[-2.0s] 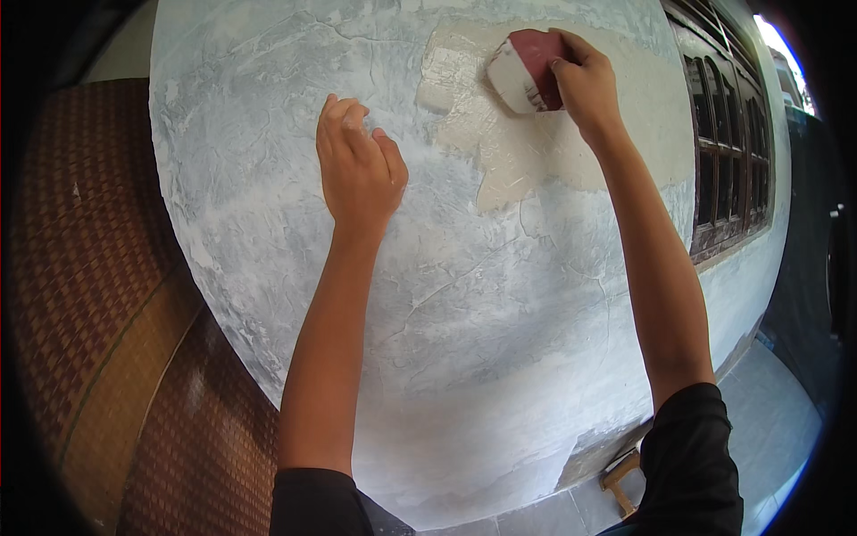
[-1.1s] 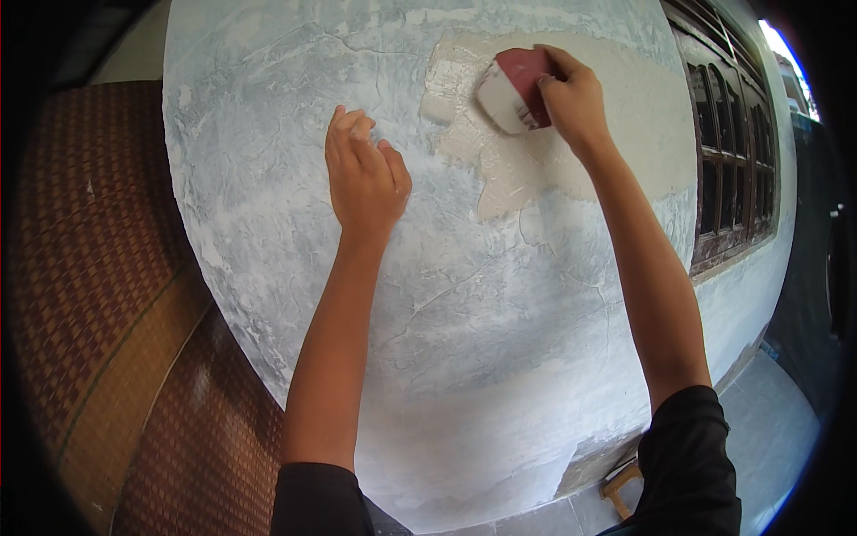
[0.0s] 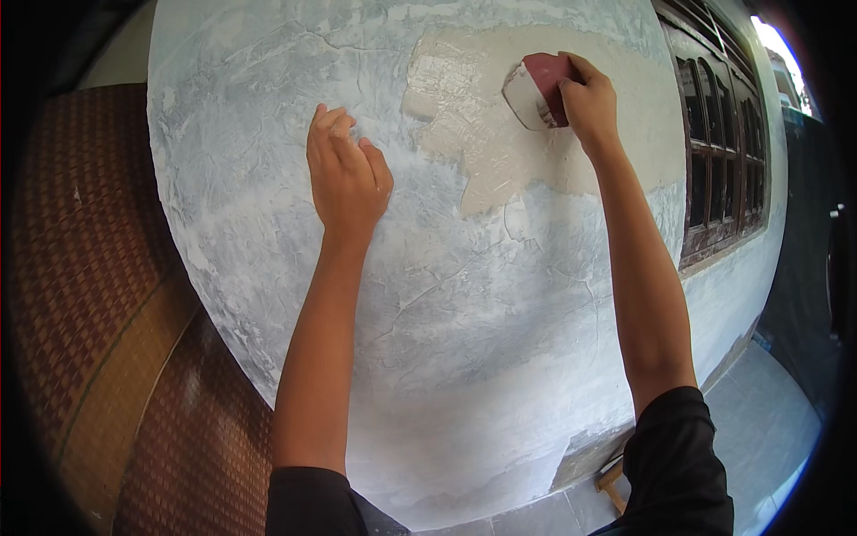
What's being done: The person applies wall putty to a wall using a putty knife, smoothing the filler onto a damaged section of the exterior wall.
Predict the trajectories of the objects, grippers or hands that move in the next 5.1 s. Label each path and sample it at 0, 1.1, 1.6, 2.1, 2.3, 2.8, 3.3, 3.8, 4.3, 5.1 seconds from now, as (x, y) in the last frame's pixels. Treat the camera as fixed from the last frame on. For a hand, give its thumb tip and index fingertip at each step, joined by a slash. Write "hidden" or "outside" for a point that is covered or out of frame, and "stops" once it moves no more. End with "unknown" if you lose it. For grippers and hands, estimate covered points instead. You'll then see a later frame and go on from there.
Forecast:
red plastic putty scraper: (538, 91) (525, 91) (536, 87) (593, 197) (605, 261) (638, 341) (692, 398) (702, 441) (693, 448) (689, 443)
right hand: (556, 83)/(549, 54) (550, 79)/(541, 50) (568, 81)/(565, 59) (616, 193)/(613, 174) (623, 256)/(621, 236) (654, 339)/(655, 326) (699, 399)/(701, 392) (707, 440)/(710, 434) (699, 449)/(700, 443) (693, 443)/(692, 442)

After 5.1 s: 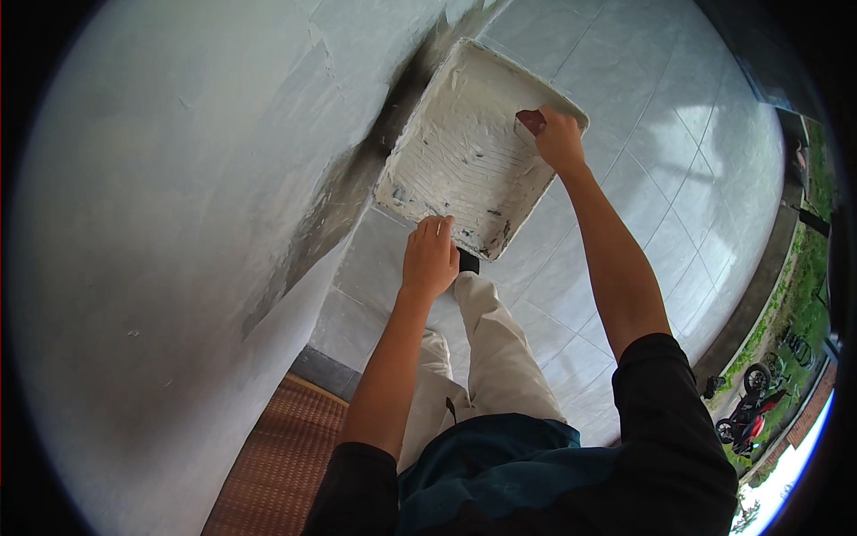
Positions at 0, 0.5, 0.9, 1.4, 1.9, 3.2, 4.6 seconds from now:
red plastic putty scraper: (530, 125) (536, 135) (512, 138) (486, 174) (427, 197) (128, 525) hidden
left hand: (450, 245)/(450, 219) (448, 248)/(449, 223) (445, 254)/(443, 229) (425, 256)/(420, 231) (348, 292)/(332, 268) (161, 520)/(152, 531) unknown
right hand: (541, 124)/(537, 119) (547, 130)/(545, 114) (522, 127)/(513, 111) (496, 165)/(488, 148) (436, 191)/(425, 177) (130, 532)/(113, 520) unknown

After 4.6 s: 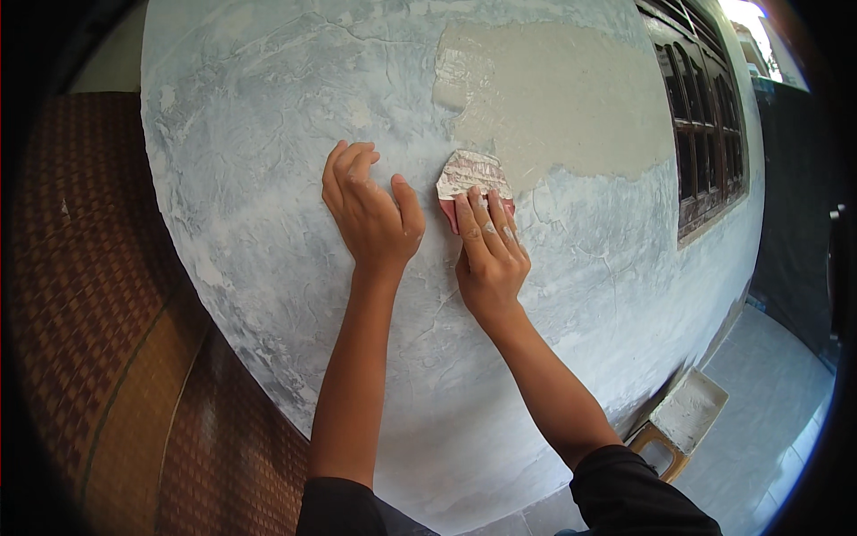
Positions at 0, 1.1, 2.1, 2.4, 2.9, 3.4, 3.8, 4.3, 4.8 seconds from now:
red plastic putty scraper: (474, 190) (522, 124) (499, 110) (517, 110) (508, 124) (508, 119) (483, 121) (546, 93) (600, 193)
left hand: (395, 178)/(376, 149) (406, 135)/(396, 106) (403, 138)/(397, 112) (402, 138)/(395, 113) (401, 138)/(395, 112) (401, 141)/(395, 115) (400, 138)/(394, 112) (405, 139)/(399, 114) (526, 211)/(534, 190)
right hand: (470, 227)/(461, 194) (545, 118)/(524, 85) (525, 95)/(514, 67) (538, 95)/(527, 67) (535, 105)/(524, 77) (538, 95)/(527, 68) (514, 101)/(502, 72) (570, 85)/(564, 63) (622, 184)/(617, 165)

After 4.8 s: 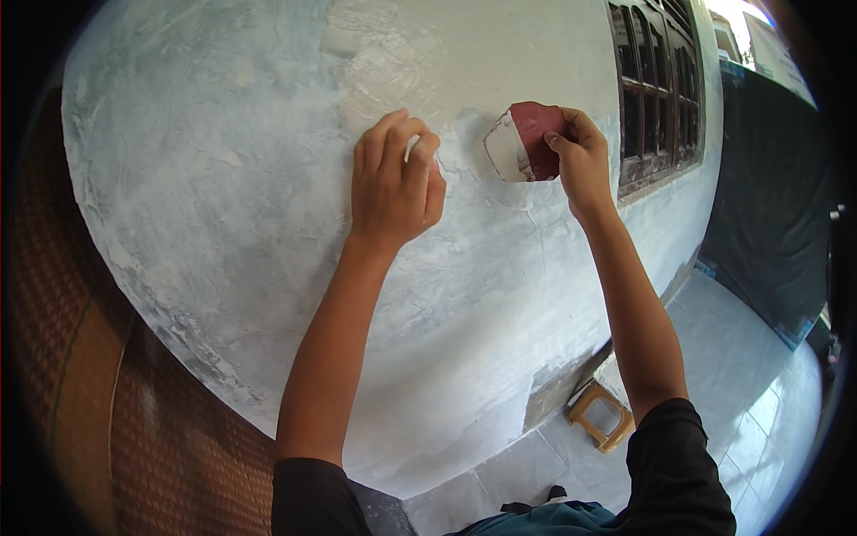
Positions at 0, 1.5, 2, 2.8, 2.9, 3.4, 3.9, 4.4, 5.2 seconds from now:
red plastic putty scraper: (525, 142) (666, 368) (662, 415) (646, 424) (643, 424) (641, 425) (647, 443) (667, 385) (647, 363)
left hand: (430, 160)/(436, 136) (598, 382)/(607, 368) (597, 412)/(604, 399) (607, 420)/(612, 407) (605, 421)/(610, 408) (604, 418)/(609, 406) (604, 421)/(608, 409) (610, 412)/(614, 400) (611, 404)/(615, 391)
right hand: (550, 134)/(546, 114) (677, 363)/(675, 360) (673, 409)/(669, 410) (655, 420)/(649, 422) (652, 421)/(646, 420) (648, 421)/(642, 419) (654, 439)/(649, 442) (673, 387)/(674, 384) (652, 362)/(650, 360)

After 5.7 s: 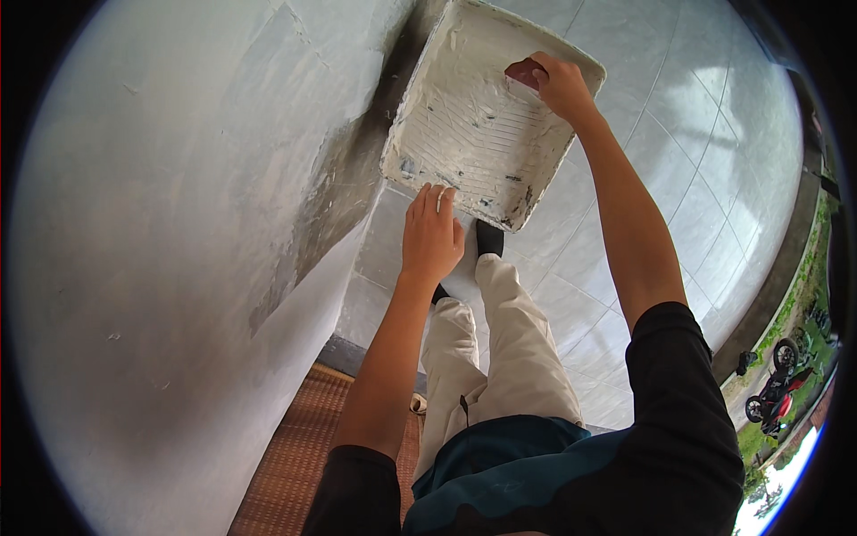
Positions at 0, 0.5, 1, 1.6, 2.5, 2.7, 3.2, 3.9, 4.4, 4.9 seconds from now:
red plastic putty scraper: (525, 78) (523, 93) (485, 144) (338, 212) (119, 518) hidden hidden hidden hidden hidden
left hand: (454, 221)/(451, 190) (443, 231)/(439, 199) (420, 241)/(411, 209) (284, 337)/(260, 320) (187, 479)/(167, 486) (182, 498)/(165, 505) unknown
right hand: (537, 71)/(529, 61) (527, 82)/(519, 69) (488, 131)/(479, 120) (350, 192)/(332, 175) unknown

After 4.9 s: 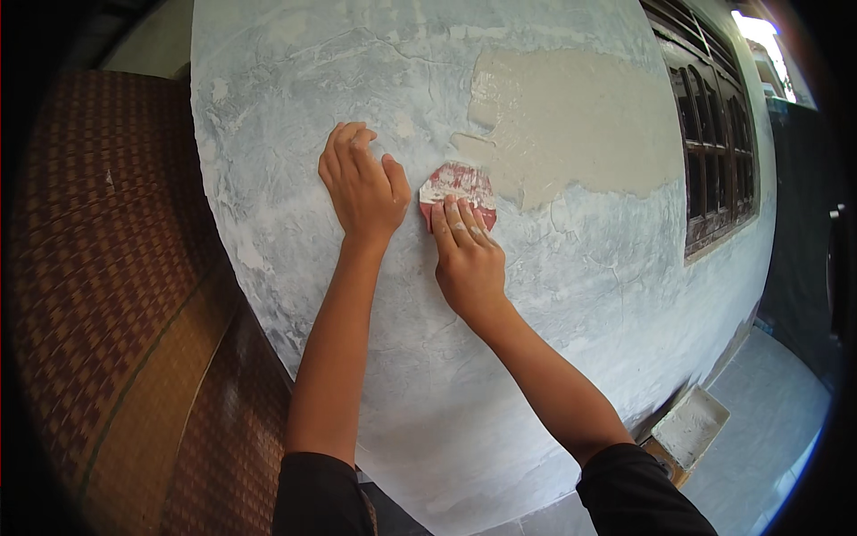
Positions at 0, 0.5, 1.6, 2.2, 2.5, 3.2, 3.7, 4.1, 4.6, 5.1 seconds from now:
red plastic putty scraper: (457, 197) (496, 99) (502, 99) (518, 82) (517, 80) (490, 102) (530, 59) (545, 52) (509, 67) (539, 26)
left hand: (386, 155)/(373, 126) (401, 119)/(396, 91) (394, 123)/(391, 94) (394, 122)/(392, 94) (394, 122)/(392, 93) (395, 121)/(390, 89) stops
right hand: (445, 232)/(444, 200) (527, 85)/(516, 57) (523, 80)/(506, 60) (537, 73)/(522, 54) (541, 70)/(526, 50) (519, 73)/(504, 53) (547, 50)/(534, 31) (561, 48)/(551, 28) (535, 43)/(518, 25) (556, 19)/(540, 2)

